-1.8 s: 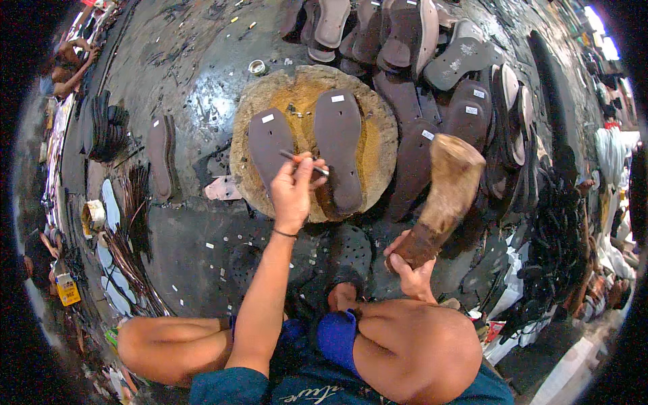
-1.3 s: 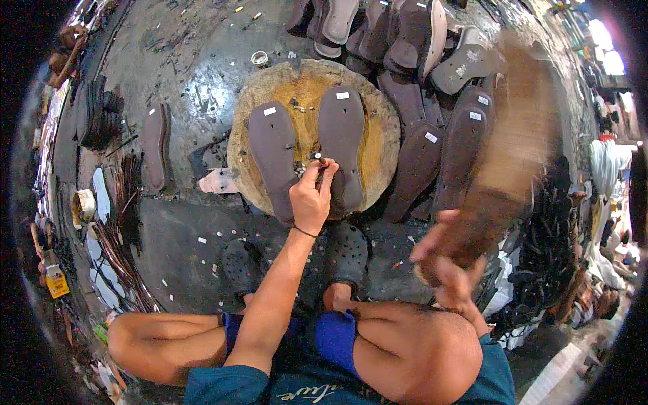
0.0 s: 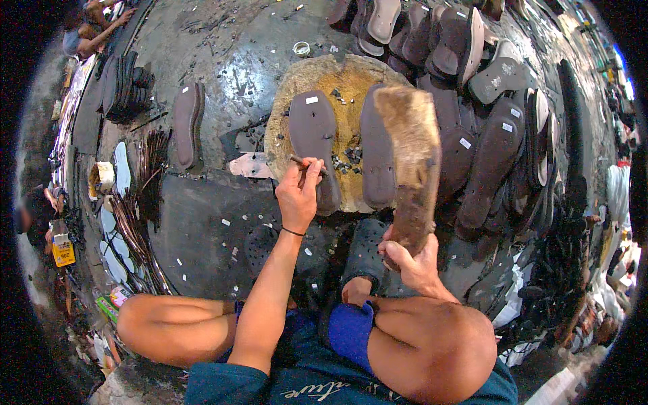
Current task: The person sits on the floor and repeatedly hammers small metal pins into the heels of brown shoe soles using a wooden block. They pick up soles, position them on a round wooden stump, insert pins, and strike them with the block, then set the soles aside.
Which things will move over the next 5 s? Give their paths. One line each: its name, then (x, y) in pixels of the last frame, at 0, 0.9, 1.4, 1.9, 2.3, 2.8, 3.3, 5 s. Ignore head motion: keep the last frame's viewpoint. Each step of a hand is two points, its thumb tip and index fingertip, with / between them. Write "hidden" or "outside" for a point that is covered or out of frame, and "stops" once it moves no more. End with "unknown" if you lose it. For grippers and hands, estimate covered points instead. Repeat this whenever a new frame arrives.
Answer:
wooden mallet block: (413, 170) (393, 177) (384, 164) (394, 123) (358, 201) (424, 237) (424, 237) (413, 254)
thin metal punch: (307, 166) (284, 170) (293, 174) (302, 167) (311, 186) (246, 149) hidden (294, 49)
brown shoe sole: (376, 144) (376, 144) (376, 144) (376, 144) (376, 144) (376, 144) (328, 140) (408, 26)
brown shoe sole: (185, 125) (185, 125) (185, 125) (185, 125) (185, 125) (185, 125) (190, 115) (380, 145)
brown shoe sole: hidden hidden hidden hidden hidden hidden (201, 119) (323, 147)
left hand: (318, 164)/(318, 164) (285, 167)/(288, 161) (304, 172)/(302, 170) (315, 172)/(310, 169) (312, 178)/(308, 175) (231, 138)/(235, 137) (208, 142)/(189, 139) (306, 51)/(298, 50)
right hand: (388, 243)/(397, 221) (377, 239)/(379, 225) (370, 237)/(376, 226) (386, 233)/(393, 201) (384, 259)/(382, 237) (383, 219)/(405, 185) (325, 212)/(339, 175) (405, 284)/(430, 269)

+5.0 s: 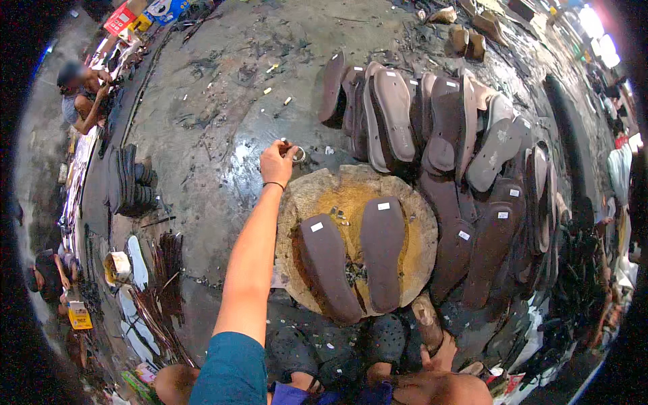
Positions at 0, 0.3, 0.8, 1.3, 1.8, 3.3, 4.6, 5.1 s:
wooden mallet block: (427, 324) (428, 320) (429, 287) (498, 382) (400, 245) (482, 252) (539, 369) (438, 278)
thin metal punch: (288, 146) (284, 144) (296, 221) (309, 220) (316, 221) (394, 205) (380, 262) (357, 270)
left hand: (300, 148)/(291, 147) (292, 142)/(286, 143) (308, 221)/(304, 215) (324, 227)/(318, 223) (327, 224)/(315, 221) (394, 217)/(387, 215) (389, 269)/(384, 263) (373, 272)/(374, 274)
right hand: (423, 349)/(446, 331) (426, 345)/(446, 330) (410, 332)/(423, 312) (438, 364)/(431, 314) (390, 281)/(388, 271) (421, 299)/(428, 283) (495, 386)/(528, 328) (423, 314)/(412, 300)

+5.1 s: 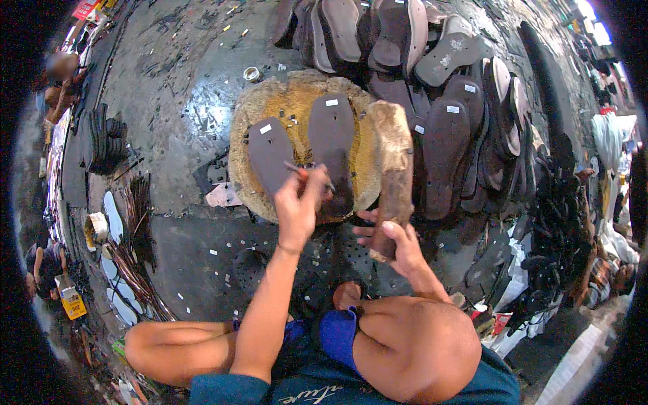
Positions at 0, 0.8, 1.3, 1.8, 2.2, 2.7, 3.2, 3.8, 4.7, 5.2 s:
wooden mallet block: (393, 174) (536, 225) (354, 194) (355, 176) (392, 147) (354, 171) (338, 170) (514, 217) (376, 245) (376, 245)
thin metal punch: (307, 175) (318, 170) (269, 183) (266, 181) (275, 173) (255, 174) (254, 193) (268, 178) (250, 180) (266, 163)
brown shoe sole: (333, 148) (333, 148) (333, 148) (333, 148) (333, 148) (333, 148) (333, 148) (333, 148) (323, 147) (320, 43)
brown shoe sole: (272, 162) (272, 162) (272, 162) (272, 162) (272, 162) (272, 162) (272, 162) (272, 162) (272, 162) (293, 43)
left hand: (323, 175)/(326, 179) (329, 177)/(322, 172) (262, 173)/(270, 175) (268, 178)/(263, 168) (286, 179)/(280, 172) (251, 165)/(261, 172) (249, 190)/(254, 186) (272, 183)/(268, 180) (252, 180)/(255, 184) (269, 174)/(259, 168)
right hand: (384, 222)/(372, 211) (460, 268)/(470, 211) (353, 237)/(350, 237) (339, 239)/(343, 222) (366, 244)/(367, 215) (342, 236)/(339, 226) (326, 226)/(331, 220) (393, 278)/(391, 174) (315, 214)/(329, 174) (322, 114)/(348, 70)

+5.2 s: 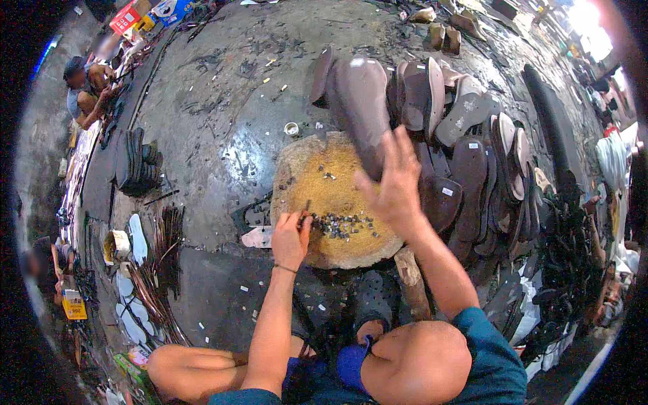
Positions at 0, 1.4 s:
wooden mallet block: (411, 283) (379, 256)
thin metal punch: (306, 211) (245, 164)
brown shoe sole: (364, 109) (396, 88)
round wooden stump: (340, 200) (212, 112)
left hand: (310, 220)/(301, 214) (218, 142)/(207, 129)
right hand: (365, 172)/(389, 136) (396, 286)/(415, 257)

